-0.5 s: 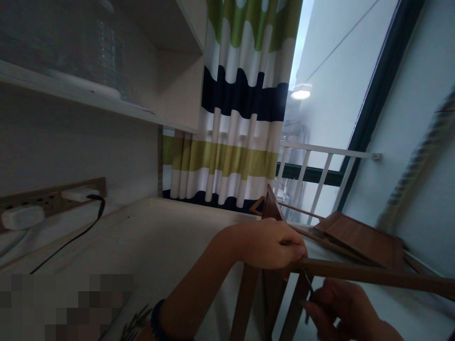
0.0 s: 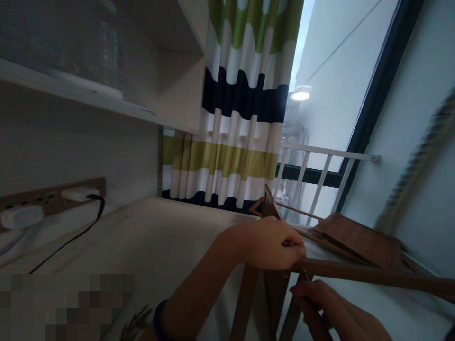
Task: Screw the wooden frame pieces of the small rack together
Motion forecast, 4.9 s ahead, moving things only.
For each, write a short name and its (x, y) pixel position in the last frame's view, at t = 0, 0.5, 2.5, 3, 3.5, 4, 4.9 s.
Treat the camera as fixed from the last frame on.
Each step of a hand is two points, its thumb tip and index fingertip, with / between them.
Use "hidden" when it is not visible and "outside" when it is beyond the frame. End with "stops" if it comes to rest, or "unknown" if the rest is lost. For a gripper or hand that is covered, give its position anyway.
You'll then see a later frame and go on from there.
wooden ladder-shaped side frame: (348, 303) (350, 304) (352, 305) (352, 302) (355, 307) (356, 309) (361, 312)
brown wooden shelf panel: (272, 263) (273, 264) (280, 265) stops
small metal hex key: hidden (292, 284) hidden hidden (305, 287) (297, 292) (297, 289)
left hand: (302, 254)/(297, 266) (302, 257)/(294, 267) (293, 238)/(308, 245) (280, 239)/(298, 256) (284, 242)/(292, 258) (286, 244)/(292, 258) (305, 250)/(301, 260)

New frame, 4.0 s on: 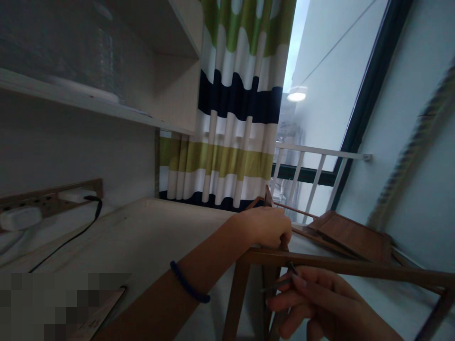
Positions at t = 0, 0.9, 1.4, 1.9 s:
small metal hex key: (282, 281) (281, 278) (284, 277) (285, 272)
left hand: (276, 240)/(281, 253) (292, 244)/(289, 254) (300, 244)/(294, 259) (300, 243)/(290, 258)
right hand: (289, 277)/(276, 292) (294, 278)/(280, 290) (283, 277)/(281, 298) (296, 281)/(286, 272)

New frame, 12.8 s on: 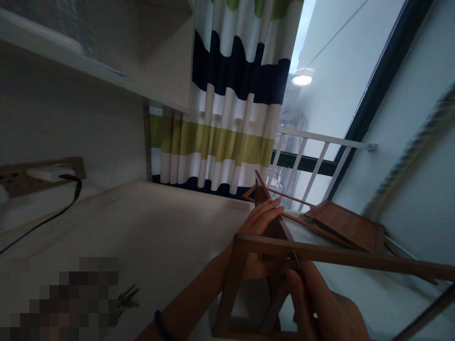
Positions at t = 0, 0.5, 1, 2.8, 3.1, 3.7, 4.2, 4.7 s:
left hand: (287, 254)/(282, 209) (294, 276)/(292, 218) (295, 275)/(294, 220) (293, 275)/(292, 215) (293, 268)/(291, 212) (294, 254)/(292, 207) (292, 270)/(292, 203) (278, 261)/(291, 203)

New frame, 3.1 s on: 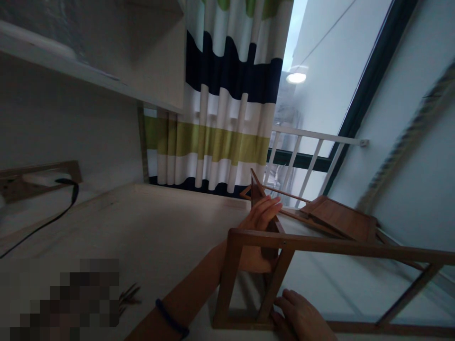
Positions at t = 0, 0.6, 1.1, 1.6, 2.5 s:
left hand: (286, 259)/(282, 207) (287, 246)/(283, 202) (285, 261)/(283, 198) (272, 253)/(282, 198) (272, 252)/(286, 211)
right hand: (280, 314)/(269, 308) (273, 331)/(269, 314) (267, 330)/(265, 311) (265, 325)/(262, 314) (265, 327)/(262, 318)

